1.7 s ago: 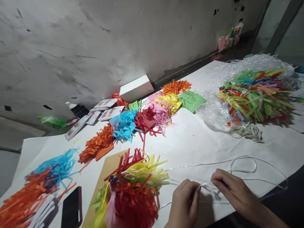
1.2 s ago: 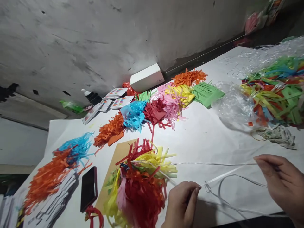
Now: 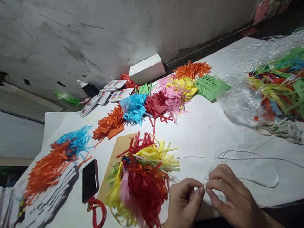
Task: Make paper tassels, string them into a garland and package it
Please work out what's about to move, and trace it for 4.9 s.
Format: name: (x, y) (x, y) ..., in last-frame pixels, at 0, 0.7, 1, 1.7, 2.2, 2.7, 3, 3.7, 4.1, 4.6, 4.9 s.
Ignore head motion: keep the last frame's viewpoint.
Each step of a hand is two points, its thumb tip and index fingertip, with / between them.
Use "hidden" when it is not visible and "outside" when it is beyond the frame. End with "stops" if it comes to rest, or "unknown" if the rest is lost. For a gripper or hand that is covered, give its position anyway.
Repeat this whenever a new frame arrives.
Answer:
white ribbon string: (223, 157) (220, 158) (219, 158) (218, 158) (218, 158) (218, 158) (218, 158) (219, 158) (219, 159) (224, 160) (218, 166)
left hand: (201, 188)/(203, 191) (195, 191)/(201, 188) (198, 186)/(200, 193) (192, 192)/(199, 193) (190, 189)/(195, 192) (192, 191)/(198, 193) (191, 193)/(197, 196) (191, 195)/(195, 194) (193, 194)/(192, 181) (193, 201)/(202, 195) (166, 215)/(170, 198)
right hand: (212, 186)/(209, 191) (207, 182)/(204, 191) (204, 184)/(208, 194) (203, 187)/(206, 196) (200, 187)/(206, 192) (201, 188)/(204, 195) (201, 189)/(204, 195) (204, 190)/(207, 196) (205, 190)/(209, 198) (199, 221)/(191, 172) (234, 188)/(228, 184)

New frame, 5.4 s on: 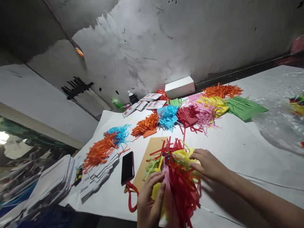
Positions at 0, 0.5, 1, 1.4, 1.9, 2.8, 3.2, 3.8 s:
multicolored paper tassel bundle: (177, 181) (173, 178) (175, 181) (175, 186) (185, 199) outside (207, 227) outside
white ribbon string: (247, 181) (217, 183) (200, 186) (216, 179) hidden hidden hidden hidden
left hand: (164, 184)/(165, 177) (157, 172)/(161, 167) (168, 158)/(169, 145) (174, 159)/(178, 163) unknown
right hand: (189, 164)/(188, 164) (190, 157)/(195, 164) (168, 153)/(173, 159) (180, 161)/(187, 166) unknown

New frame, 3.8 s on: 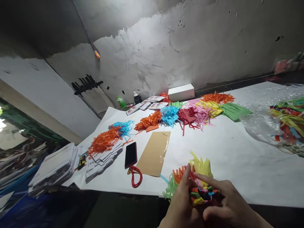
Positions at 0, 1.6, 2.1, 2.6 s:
multicolored paper tassel bundle: (196, 187) (211, 210) (211, 196) (200, 191)
right hand: (202, 214)/(191, 180) (204, 203)/(202, 197) (202, 194)/(199, 186) unknown

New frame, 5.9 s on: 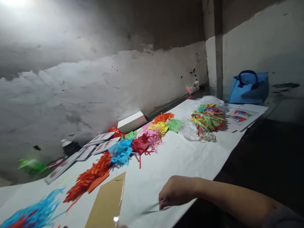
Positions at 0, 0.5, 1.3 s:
multicolored paper tassel bundle: (141, 217) (151, 208) (160, 187)
right hand: (164, 216)/(165, 214) (166, 214)/(169, 214) (161, 189)/(154, 176)

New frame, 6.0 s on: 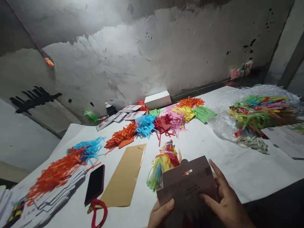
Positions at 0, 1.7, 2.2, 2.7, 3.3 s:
tassel bunting packaging box: (189, 196) (192, 202) (204, 210) (142, 204) (162, 220)

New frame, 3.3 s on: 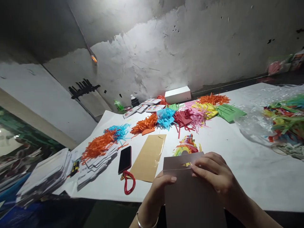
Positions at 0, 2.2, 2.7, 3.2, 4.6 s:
tassel bunting packaging box: (191, 193) (193, 201) (195, 199) (205, 199) (181, 186)
left hand: (176, 180)/(182, 172) (184, 194)/(192, 190) (195, 210)/(176, 179) (194, 206)/(175, 180) (162, 192)/(167, 186)
right hand: (196, 170)/(191, 168) (202, 202)/(194, 195) (201, 209)/(205, 210) unknown

